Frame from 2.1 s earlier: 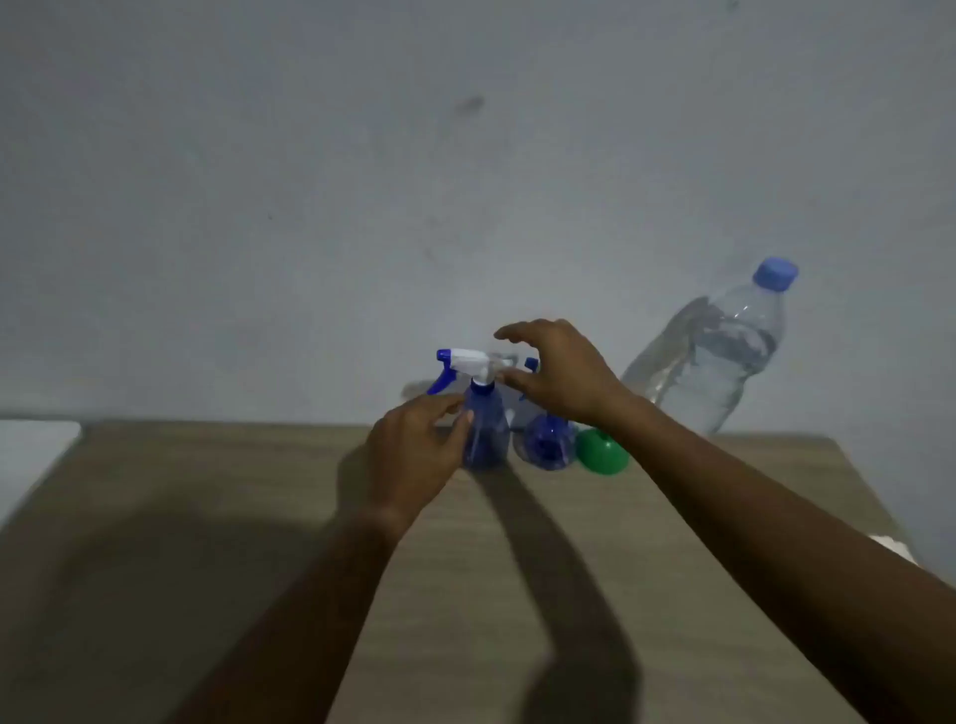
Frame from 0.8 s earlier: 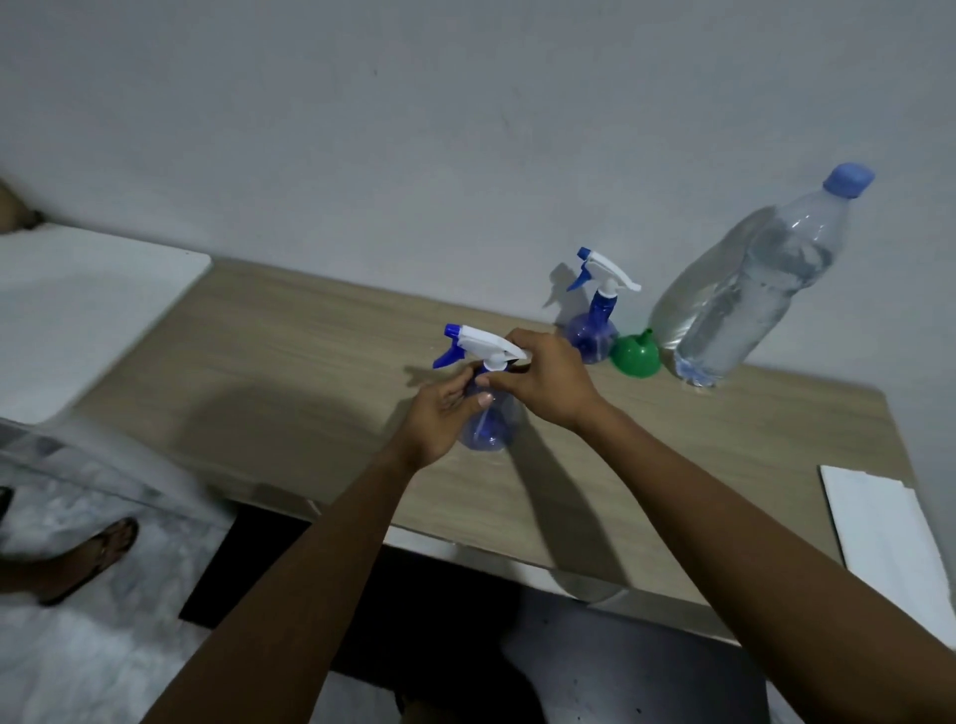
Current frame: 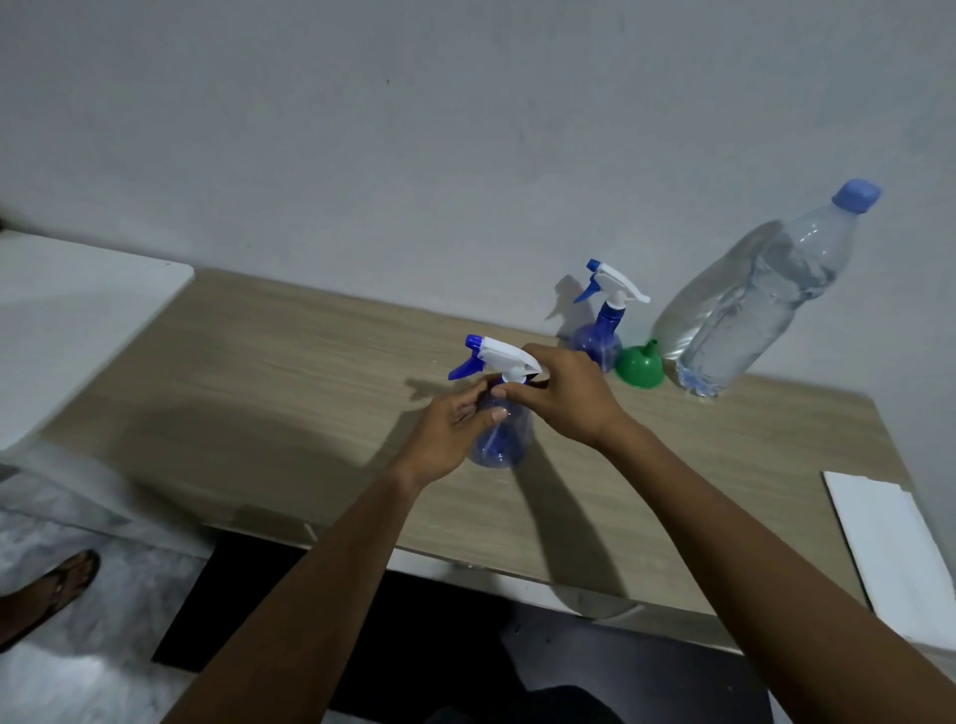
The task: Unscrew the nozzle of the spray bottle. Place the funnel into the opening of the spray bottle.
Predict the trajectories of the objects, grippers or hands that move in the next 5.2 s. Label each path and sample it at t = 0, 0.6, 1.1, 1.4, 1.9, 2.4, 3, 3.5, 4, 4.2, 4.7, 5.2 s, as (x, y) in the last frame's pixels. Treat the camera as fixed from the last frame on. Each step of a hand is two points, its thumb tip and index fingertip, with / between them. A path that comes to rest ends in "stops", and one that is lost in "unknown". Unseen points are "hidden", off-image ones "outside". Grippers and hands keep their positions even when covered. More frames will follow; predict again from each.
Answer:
translucent blue spray bottle body: (502, 433) (500, 435) (502, 435) (501, 435) (500, 435) (503, 431) (508, 437) (521, 445) (543, 441) stops
white and blue trigger spray nozzle: (505, 358) (504, 352) (505, 353) (507, 359) (506, 354) (587, 163) (526, 387) stops
green plastic funnel: (641, 366) (641, 366) (641, 366) (641, 366) (641, 366) (641, 366) (641, 366) (641, 366) (638, 363) (634, 368) (634, 367) (613, 365)
left hand: (497, 413)/(502, 376) (492, 417)/(496, 386) (494, 418)/(498, 376) (495, 418)/(496, 379) (496, 416)/(496, 373) (510, 413)/(499, 367) (516, 426)/(518, 387) (534, 434)/(535, 401) (549, 434)/(552, 405) (548, 437)/(552, 405) (549, 434)/(559, 398) (552, 435)/(561, 395)
right hand: (494, 388)/(510, 377) (491, 383)/(521, 380) (494, 390)/(508, 380) (507, 393)/(512, 374) (506, 395)/(507, 377) (584, 234)/(591, 209) (536, 411)/(540, 400) (572, 386)/(582, 382) (647, 351)/(658, 340) (648, 356)/(654, 348) (661, 373)/(662, 379) (615, 407)/(636, 406)

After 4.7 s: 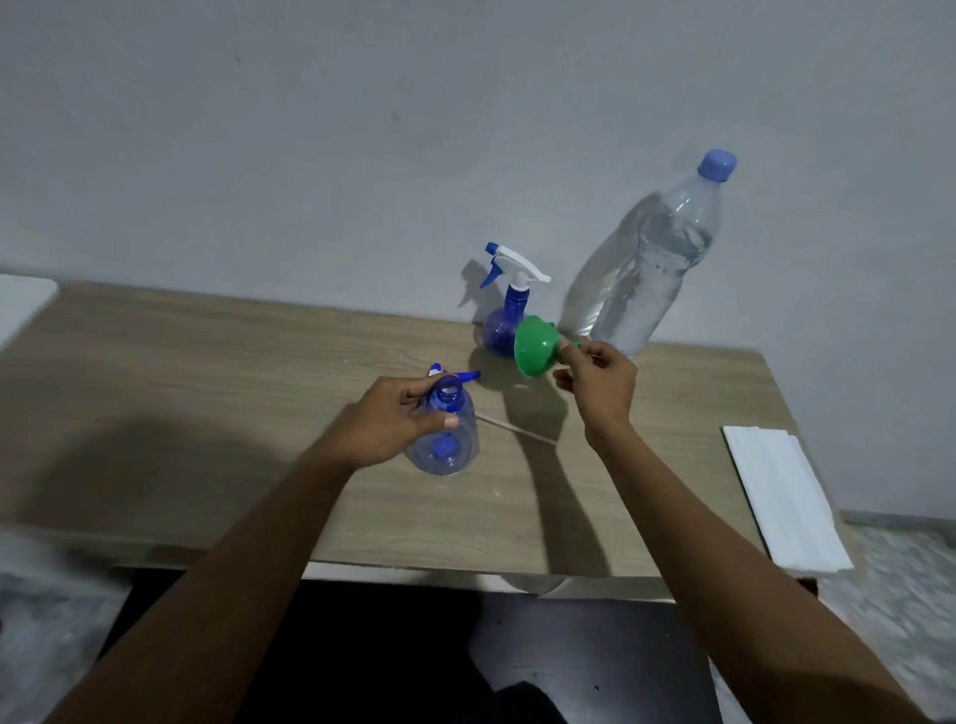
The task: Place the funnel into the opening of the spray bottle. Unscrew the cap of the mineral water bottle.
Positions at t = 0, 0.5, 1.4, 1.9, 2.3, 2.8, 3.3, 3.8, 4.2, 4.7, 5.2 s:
green plastic funnel: (539, 346) (509, 348) (473, 339) (457, 357) (444, 361) stops
large clear mineral water bottle: (660, 269) (660, 269) (660, 269) (660, 269) (660, 269) (660, 269) (660, 269) (667, 285) (664, 362) (611, 407) (600, 405)
light blue bottle cap: (717, 164) (717, 164) (717, 164) (717, 164) (717, 164) (717, 164) (717, 164) (725, 186) (739, 234) (674, 289) (670, 290)
left hand: (454, 424)/(462, 386) (457, 425)/(462, 383) (459, 423)/(459, 392) (456, 422)/(455, 390) (460, 419)/(458, 389) (474, 435)/(423, 394) (647, 356)/(614, 336) (720, 283)/(669, 237) (729, 338)/(680, 267) (679, 387)/(644, 307) (669, 374)/(626, 301)
right hand: (564, 350)/(566, 356) (516, 390)/(533, 386) (460, 387)/(483, 325) (447, 388)/(470, 336) (440, 410)/(471, 336) (514, 408)/(541, 346) (684, 258)/(701, 231) (708, 193)/(713, 188) (719, 246)/(716, 246) (652, 312)/(652, 299) (660, 308)/(640, 294)

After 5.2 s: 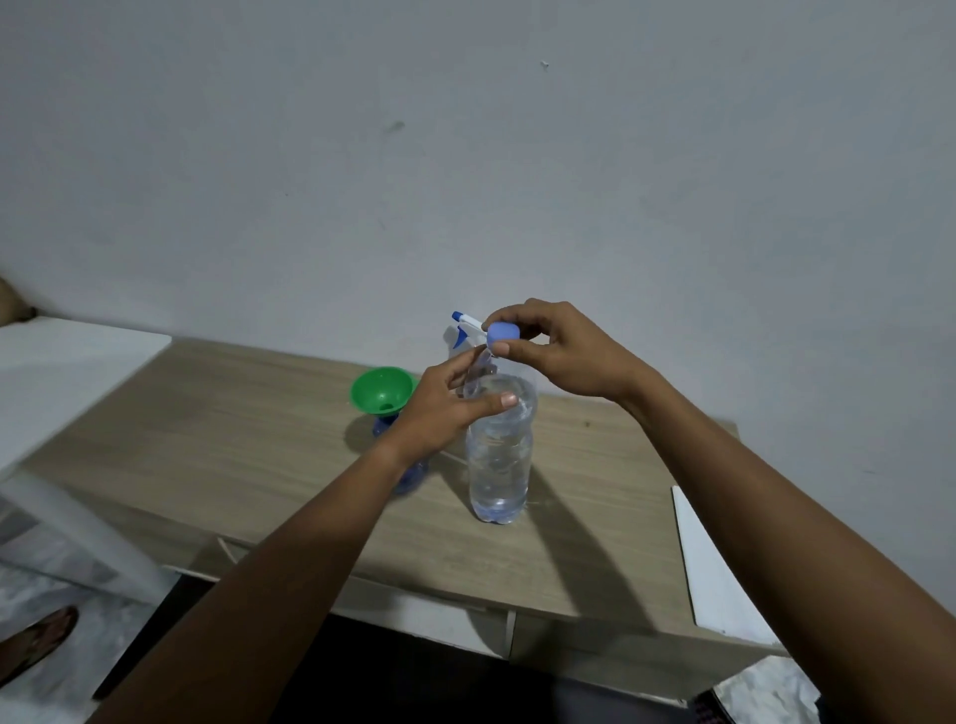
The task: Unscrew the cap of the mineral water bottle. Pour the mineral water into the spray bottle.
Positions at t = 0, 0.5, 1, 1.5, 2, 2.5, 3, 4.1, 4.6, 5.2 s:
light blue bottle cap: (503, 333) (503, 332) (502, 331) (503, 330) (514, 316) (557, 524) (556, 534) stops
left hand: (515, 398)/(499, 346) (513, 398)/(499, 346) (512, 398)/(499, 350) (511, 398)/(503, 354) (510, 400)/(502, 355) (516, 400)/(499, 354) (511, 401)/(505, 356) (398, 449)/(382, 407) (391, 447)/(393, 423) (389, 452)/(394, 432)
right hand: (495, 345)/(487, 336) (484, 339)/(493, 339) (473, 341)/(503, 339) (474, 343)/(505, 332) (506, 318)/(495, 323) (555, 529)/(554, 520) (534, 532)/(556, 491) (446, 431)/(515, 394) (426, 425)/(498, 400) (429, 426)/(475, 378)

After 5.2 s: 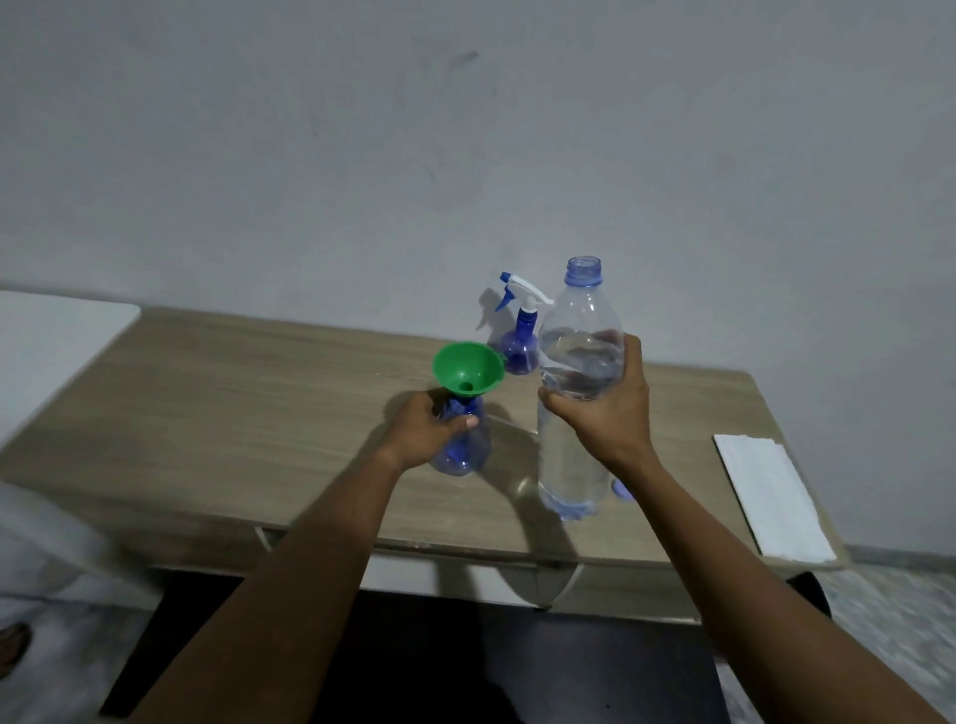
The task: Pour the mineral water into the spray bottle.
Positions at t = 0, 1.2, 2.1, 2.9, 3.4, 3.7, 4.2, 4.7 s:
large clear mineral water bottle: (578, 393) (626, 447) (637, 445) (641, 450) (643, 451) (641, 449) (645, 449) (635, 442)
right hand: (544, 393)/(592, 341) (577, 444)/(542, 389) (585, 445)/(556, 404) (588, 449)/(560, 409) (590, 451)/(562, 411) (589, 449)/(562, 411) (591, 448)/(556, 402) (589, 442)/(551, 392)

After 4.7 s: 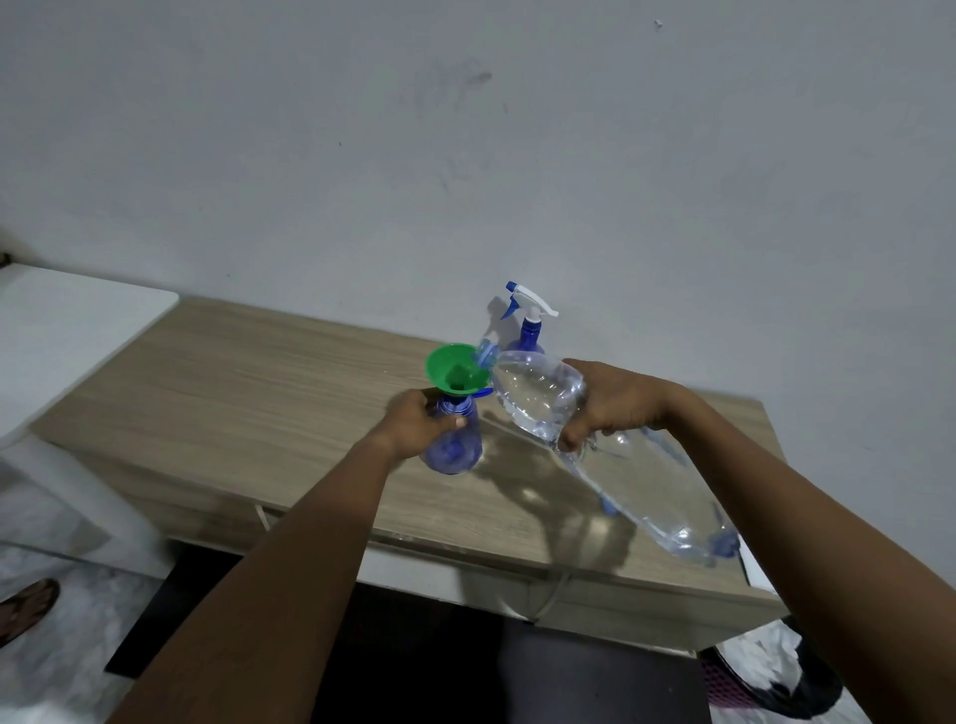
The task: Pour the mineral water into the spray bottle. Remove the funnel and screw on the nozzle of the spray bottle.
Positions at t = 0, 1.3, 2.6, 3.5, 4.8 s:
green plastic funnel: (459, 369) (459, 369) (468, 386) (471, 389) (520, 472)
large clear mineral water bottle: (605, 451) (631, 374) stops
right hand: (564, 448)/(533, 397) (594, 372)/(661, 345) (473, 420)/(486, 359) (456, 432)/(463, 347) (493, 491)/(534, 445)

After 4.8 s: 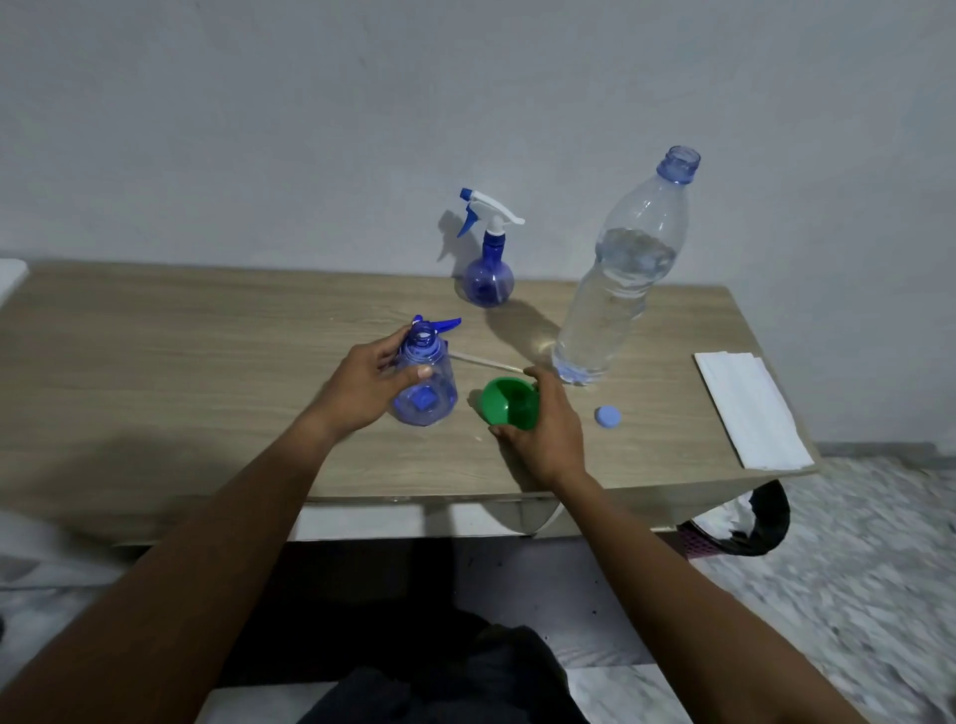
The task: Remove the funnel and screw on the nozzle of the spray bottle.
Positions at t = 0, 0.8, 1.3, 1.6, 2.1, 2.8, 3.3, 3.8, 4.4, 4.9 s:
translucent blue spray bottle body: (424, 385) (412, 381) (406, 374) stops
white and blue trigger spray nozzle: (427, 327) (427, 327) (426, 334) (430, 322) (461, 122) (416, 247) (414, 295) stops
left hand: (429, 373)/(421, 328) (416, 369)/(410, 326) (407, 369)/(399, 327) (409, 369)/(401, 327) (407, 370)/(404, 332) (406, 367)/(402, 325) (406, 366)/(399, 323) (407, 363)/(403, 324) (406, 365)/(404, 330) (404, 367)/(404, 332)
right hand: (488, 432)/(524, 374) (484, 343)/(489, 335) (429, 357)/(438, 349) (434, 340)/(441, 335) (445, 171)/(435, 150) (407, 284)/(403, 273) (408, 324)/(403, 309) (401, 327)/(396, 304) (400, 330)/(403, 319) (392, 335)/(407, 318)

